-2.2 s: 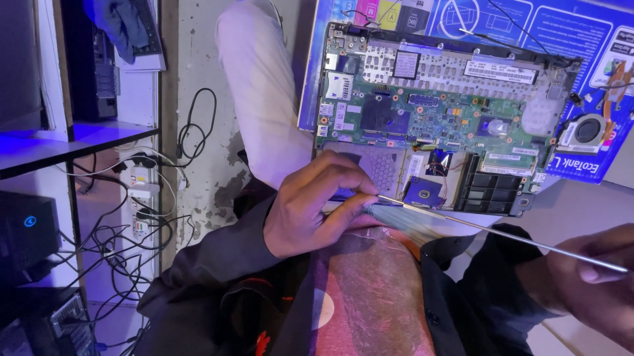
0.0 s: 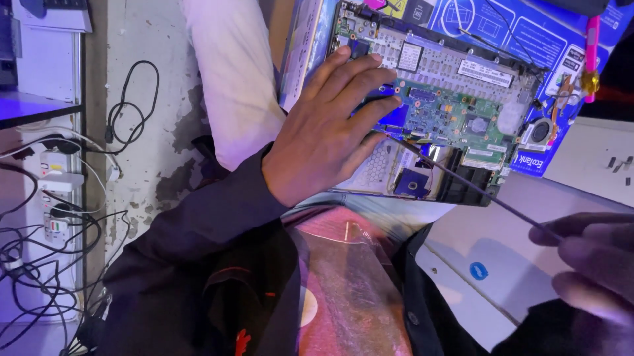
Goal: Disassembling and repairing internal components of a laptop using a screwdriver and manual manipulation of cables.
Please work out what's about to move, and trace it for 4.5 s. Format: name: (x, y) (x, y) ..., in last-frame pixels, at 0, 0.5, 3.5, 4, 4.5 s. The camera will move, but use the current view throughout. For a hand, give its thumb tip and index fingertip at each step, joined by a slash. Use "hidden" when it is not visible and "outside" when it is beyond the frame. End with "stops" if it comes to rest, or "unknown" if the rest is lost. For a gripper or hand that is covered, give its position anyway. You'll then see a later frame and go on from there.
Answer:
red-handled long screwdriver: (530, 222) (500, 202) (553, 195) (593, 239) outside
open laptop chassis with motherboard: (428, 109) (425, 119) (430, 124) (433, 121) (417, 119)
left hand: (388, 133)/(396, 101) (384, 135)/(393, 107) (374, 153)/(412, 95) (401, 135)/(441, 97) (426, 159)/(473, 103)
right hand: (569, 245)/(551, 233) (545, 223)/(589, 258) (573, 237)/(587, 203) unknown

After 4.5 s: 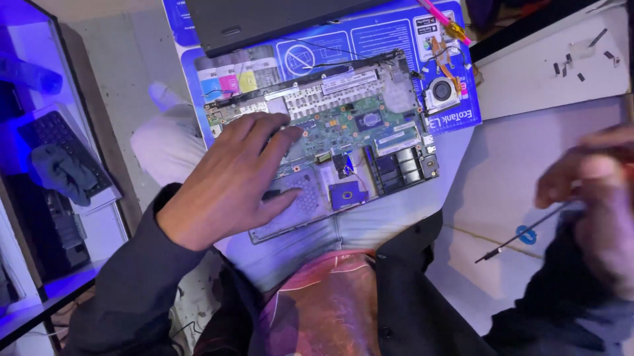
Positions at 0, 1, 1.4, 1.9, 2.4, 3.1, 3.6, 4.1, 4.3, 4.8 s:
red-handled long screwdriver: (565, 206) (456, 176) (461, 179) (523, 189) (485, 93) outside outside (399, 34) (377, 55) (370, 55)
open laptop chassis with motherboard: (325, 146) (309, 143) (318, 143) (323, 137) (323, 137) (323, 137) (323, 137) (327, 136) (328, 141) (327, 143)
black laptop bottom cover: (287, 15) (287, 15) (287, 15) (287, 15) outside outside outside outside stops
left hand: (303, 185)/(302, 132) (373, 150)/(385, 92) (372, 166)/(382, 117) (212, 176)/(203, 153) (214, 30)/(197, 10) outside outside (253, 85)/(238, 71) (252, 86)/(254, 80) (248, 87)/(253, 81)
right hand: (561, 159)/(561, 144) (443, 171)/(440, 155) (451, 173)/(441, 156) (519, 183)/(504, 177) (501, 21)/(513, 61) outside outside (361, 60)/(362, 32) (352, 71)/(340, 49) (345, 63)/(342, 42)

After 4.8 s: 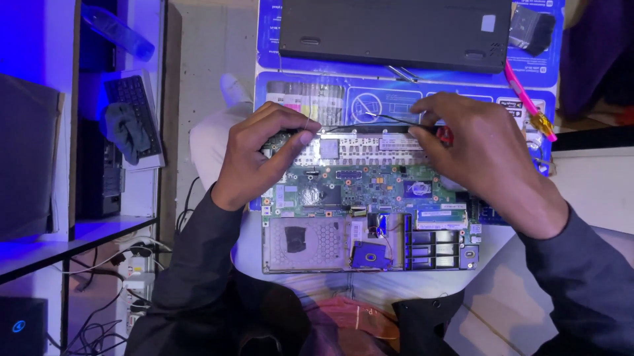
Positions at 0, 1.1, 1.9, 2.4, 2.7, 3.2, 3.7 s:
red-handled long screwdriver: (445, 134) (454, 129) (437, 162) (479, 132) (487, 133) (434, 114) hidden
thin black antenna cable: (394, 119) (384, 105) (356, 152) (379, 111) (387, 119) (399, 127) (419, 131)
thin gray antenna cable: (319, 111) (307, 105) (302, 106) (303, 96) hidden hidden hidden
left hand: (309, 136)/(316, 129) (304, 128)/(312, 125) (303, 127)/(310, 122) (308, 126)/(312, 117) (350, 139)/(333, 91) (391, 125)/(388, 122) (377, 121)/(374, 121)
right hand: (415, 134)/(419, 113) (413, 126)/(412, 120) (404, 169)/(397, 163) (427, 146)/(423, 138) (428, 142)/(425, 135) (402, 121)/(405, 121) unknown

